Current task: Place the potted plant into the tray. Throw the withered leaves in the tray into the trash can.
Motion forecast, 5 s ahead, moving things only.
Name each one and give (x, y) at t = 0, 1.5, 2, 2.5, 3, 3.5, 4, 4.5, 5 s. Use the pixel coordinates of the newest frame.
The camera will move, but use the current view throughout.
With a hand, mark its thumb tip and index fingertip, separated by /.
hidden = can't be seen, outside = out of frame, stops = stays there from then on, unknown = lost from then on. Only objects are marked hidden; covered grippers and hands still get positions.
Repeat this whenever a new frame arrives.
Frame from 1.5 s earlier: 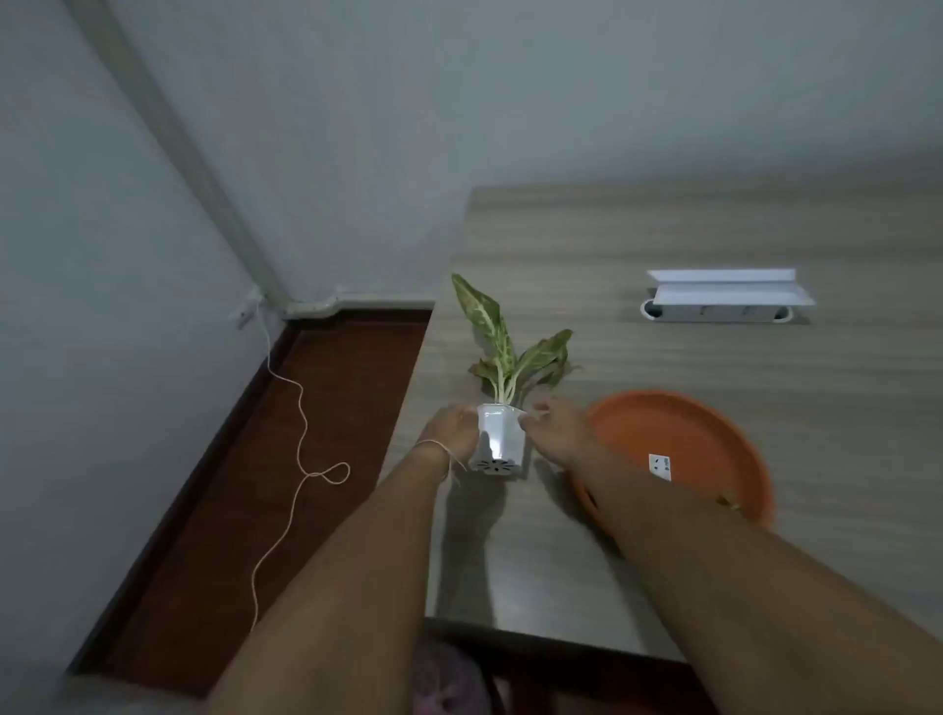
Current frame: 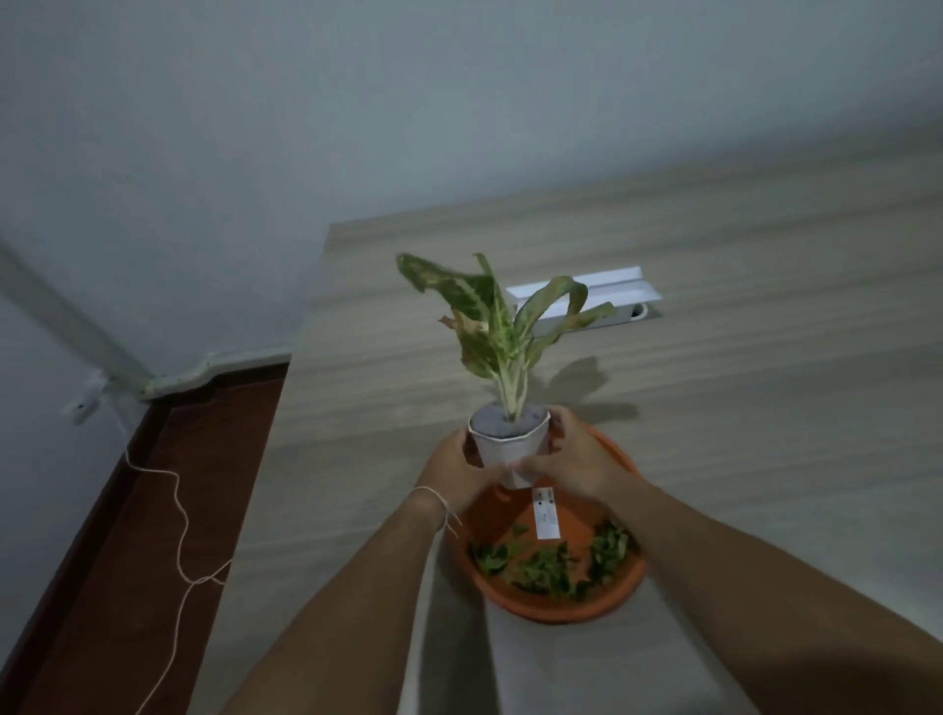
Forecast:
potted plant in white pot: (510, 386) (545, 416) stops
bunch of withered leaves: (519, 562) (520, 559) (508, 552) (513, 545) (517, 519) (500, 503) (468, 496) (349, 510) outside
left hand: (516, 472)/(496, 432) (497, 563)/(498, 537) (512, 569)/(502, 552) (512, 557)/(502, 549) (492, 515)/(487, 514) (478, 517)/(472, 513) (431, 517)/(423, 513) (159, 665)/(152, 661) outside
right hand: (515, 465)/(534, 417) (539, 565)/(536, 540) (515, 575)/(517, 533) (528, 548)/(525, 553) (534, 520)/(538, 532) (519, 508)/(533, 523) (491, 504)/(501, 515) (331, 548)/(330, 556) outside

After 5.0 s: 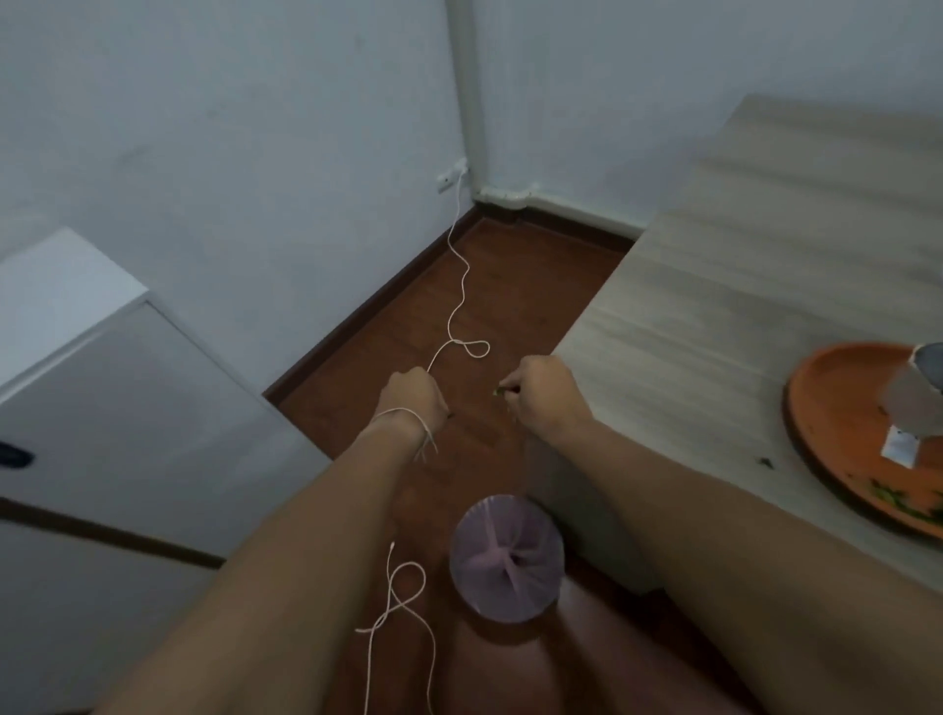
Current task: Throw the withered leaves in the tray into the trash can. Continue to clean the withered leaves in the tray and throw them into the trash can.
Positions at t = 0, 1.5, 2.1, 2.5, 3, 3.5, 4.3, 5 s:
bunch of withered leaves: (501, 389) (503, 550) (503, 553) (503, 553) (503, 553) hidden hidden hidden
left hand: (447, 412)/(440, 410) (480, 526)/(479, 533) (472, 518)/(462, 510) (449, 439)/(432, 426) (593, 347)/(574, 328) (809, 458)/(797, 435) (835, 413)/(838, 415) (863, 452)/(837, 439)
right hand: (510, 392)/(502, 388) (498, 523)/(503, 538) (499, 506)/(502, 499) (483, 432)/(487, 420) (655, 350)/(655, 332) (942, 457)/(929, 448) (912, 488)/outside (904, 473)/outside

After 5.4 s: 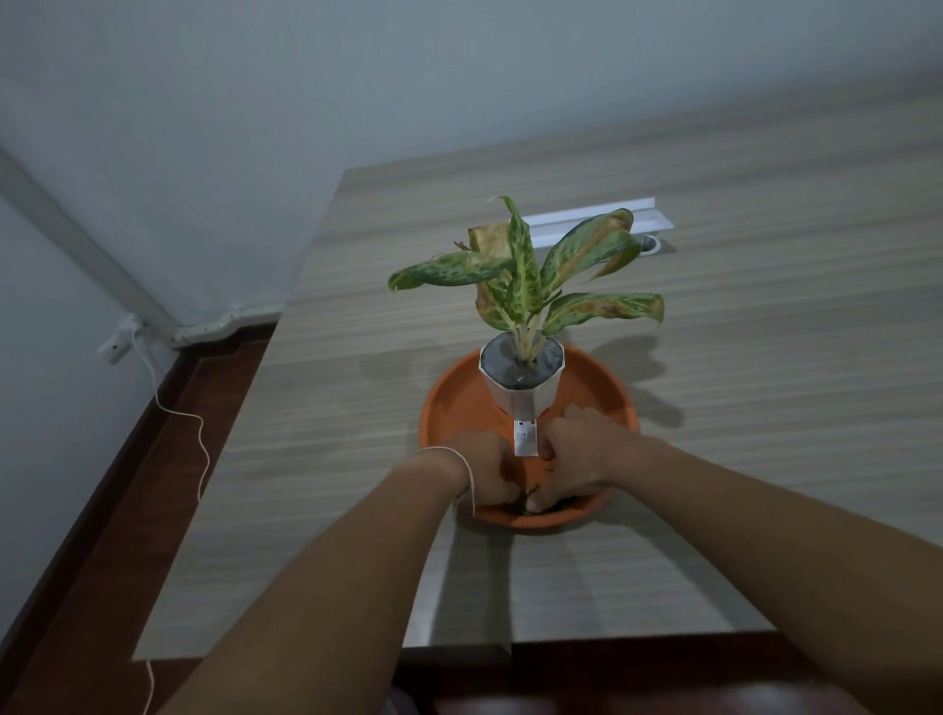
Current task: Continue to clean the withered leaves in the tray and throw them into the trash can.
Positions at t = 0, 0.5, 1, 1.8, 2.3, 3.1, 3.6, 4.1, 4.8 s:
bunch of withered leaves: (523, 500) (527, 488) (521, 485) (496, 442) (493, 452) (451, 442) (226, 539) (127, 690) outside
left hand: (519, 490)/(512, 479) (527, 471)/(521, 471) (505, 468)/(506, 463) (474, 439)/(482, 439) (472, 451)/(477, 449) (415, 445)/(424, 438) (130, 579)/(138, 574) outside outside
right hand: (529, 509)/(553, 459) (541, 471)/(542, 465) (557, 451)/(555, 453) (551, 413)/(534, 415) (539, 420)/(525, 422) (487, 425)/(483, 434) (266, 500)/(259, 508) (20, 692)/(14, 701) outside

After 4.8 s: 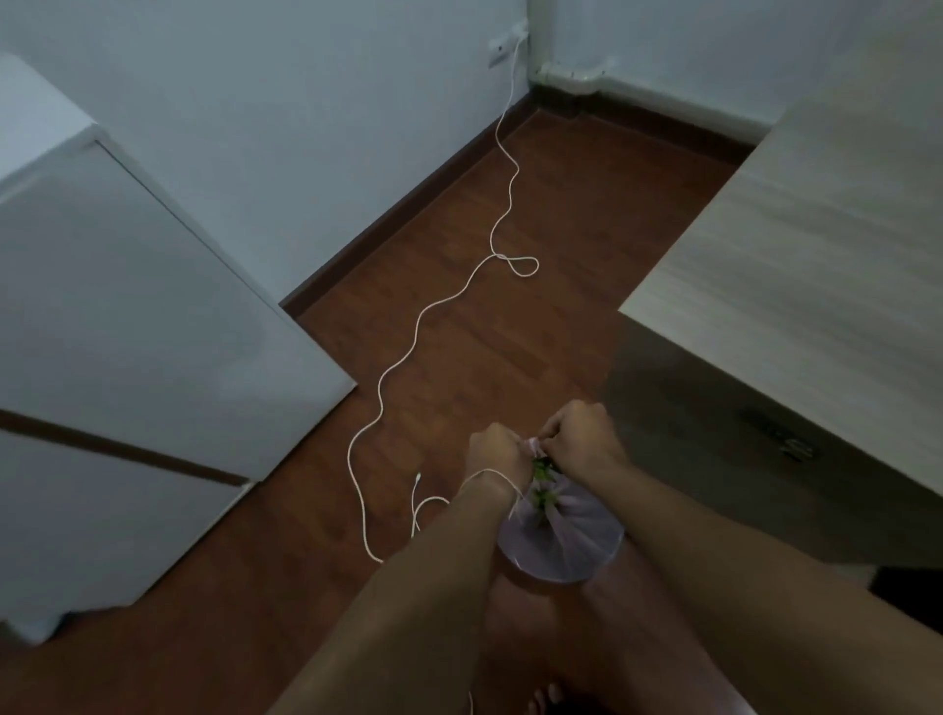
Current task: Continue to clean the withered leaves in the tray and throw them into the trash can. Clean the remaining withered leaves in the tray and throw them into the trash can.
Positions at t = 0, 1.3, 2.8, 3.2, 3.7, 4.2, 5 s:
bunch of withered leaves: (541, 473) (549, 498) stops
left hand: (533, 448)/(527, 465) (514, 478)/(505, 496) outside outside outside outside outside
right hand: (537, 441)/(540, 445) (562, 480)/(570, 494) outside outside outside outside outside

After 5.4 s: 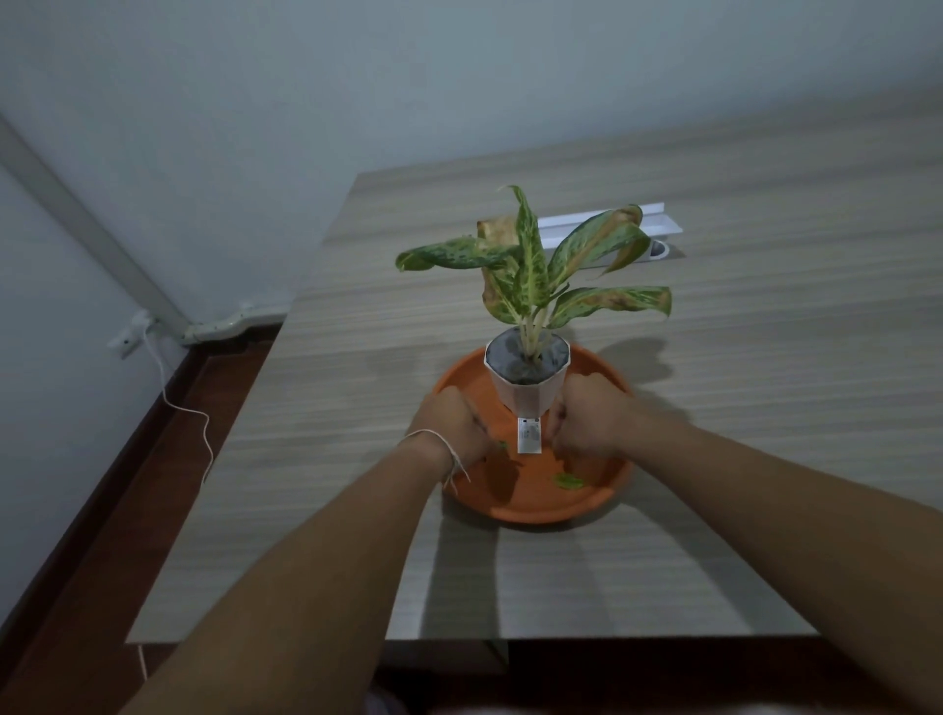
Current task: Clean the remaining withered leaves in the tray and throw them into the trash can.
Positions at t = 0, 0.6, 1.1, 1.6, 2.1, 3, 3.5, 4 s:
small bunch of leaf scraps: (501, 445) (478, 459) (465, 453) (364, 466) (124, 585) outside outside outside
left hand: (493, 442)/(486, 444) (472, 457)/(471, 458) (461, 455)/(456, 456) (354, 470)/(360, 470) (119, 587)/(122, 591) outside outside outside
right hand: (561, 442)/(560, 446) (563, 486)/(554, 482) (549, 472)/(546, 471) (428, 445)/(429, 445) (220, 521)/(215, 521) outside outside outside

